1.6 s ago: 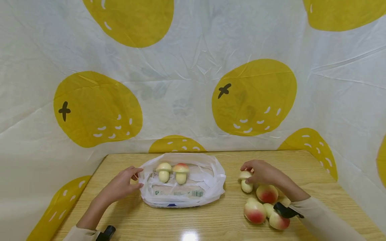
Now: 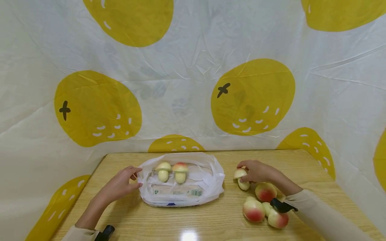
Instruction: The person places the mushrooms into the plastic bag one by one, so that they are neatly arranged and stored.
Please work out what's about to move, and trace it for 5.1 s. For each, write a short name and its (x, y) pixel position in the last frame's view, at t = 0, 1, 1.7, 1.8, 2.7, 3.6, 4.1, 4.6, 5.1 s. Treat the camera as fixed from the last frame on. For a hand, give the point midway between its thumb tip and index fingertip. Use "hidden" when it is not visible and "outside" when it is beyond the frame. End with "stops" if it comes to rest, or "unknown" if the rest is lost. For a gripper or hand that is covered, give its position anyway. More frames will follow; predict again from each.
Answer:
cream toy mushroom with red-tipped cap: (242, 179) (242, 177) (237, 167) (236, 166) (216, 161) (202, 165) (196, 169) (194, 171) (193, 172)
right hand: (244, 177) (243, 176) (237, 166) (236, 164) (217, 159) (204, 164) (198, 167) (197, 170) (196, 172)

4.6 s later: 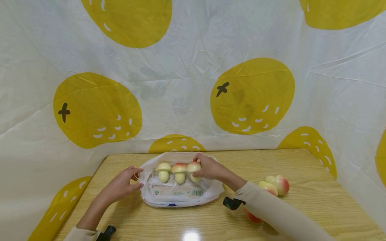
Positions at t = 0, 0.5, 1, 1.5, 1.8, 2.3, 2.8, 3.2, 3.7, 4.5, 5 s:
right hand: (197, 170) (196, 172) (197, 170) (197, 168) (200, 168) (210, 164) (228, 160) (240, 163) (252, 167) (273, 173) (279, 177)

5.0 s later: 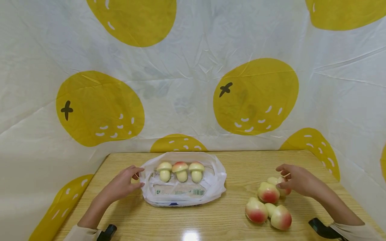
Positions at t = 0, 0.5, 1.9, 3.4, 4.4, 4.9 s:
cream toy mushroom with red-tipped cap: (280, 185) (280, 184) (278, 177) (270, 175) (265, 168) (253, 163)
right hand: (282, 179) (282, 179) (282, 172) (273, 172) (265, 165) (252, 160)

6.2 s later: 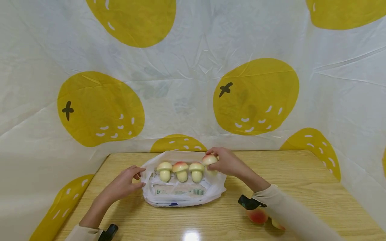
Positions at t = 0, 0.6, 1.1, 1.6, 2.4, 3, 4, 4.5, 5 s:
right hand: (211, 163) (211, 166) (213, 167) (216, 164) (236, 167) (248, 174) (267, 186) (271, 188) (273, 189)

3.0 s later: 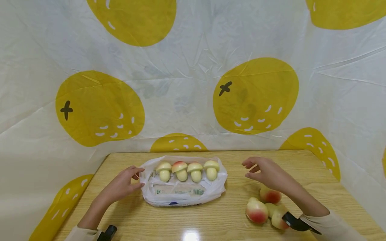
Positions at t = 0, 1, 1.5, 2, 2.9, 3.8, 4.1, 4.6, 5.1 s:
cream toy mushroom with red-tipped cap: (270, 194) (270, 194) (270, 194) (271, 192) (271, 185) (268, 183) (265, 182) (262, 181) (261, 180)
right hand: (248, 173) (267, 184) (270, 186) (272, 188) (275, 180) (271, 179) (268, 180) (266, 179) (264, 179)

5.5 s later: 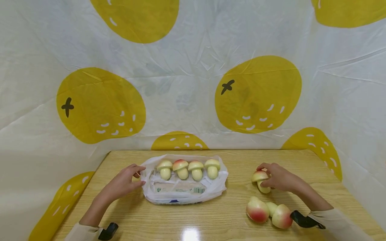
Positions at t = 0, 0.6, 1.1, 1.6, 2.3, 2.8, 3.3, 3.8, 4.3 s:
cream toy mushroom with red-tipped cap: (262, 181) (260, 173) (248, 167) (232, 162) (211, 163) (197, 165) (184, 168) (177, 175) (168, 181)
right hand: (264, 179) (260, 172) (248, 164) (233, 160) (212, 161) (199, 162) (187, 166) (177, 172) (168, 179)

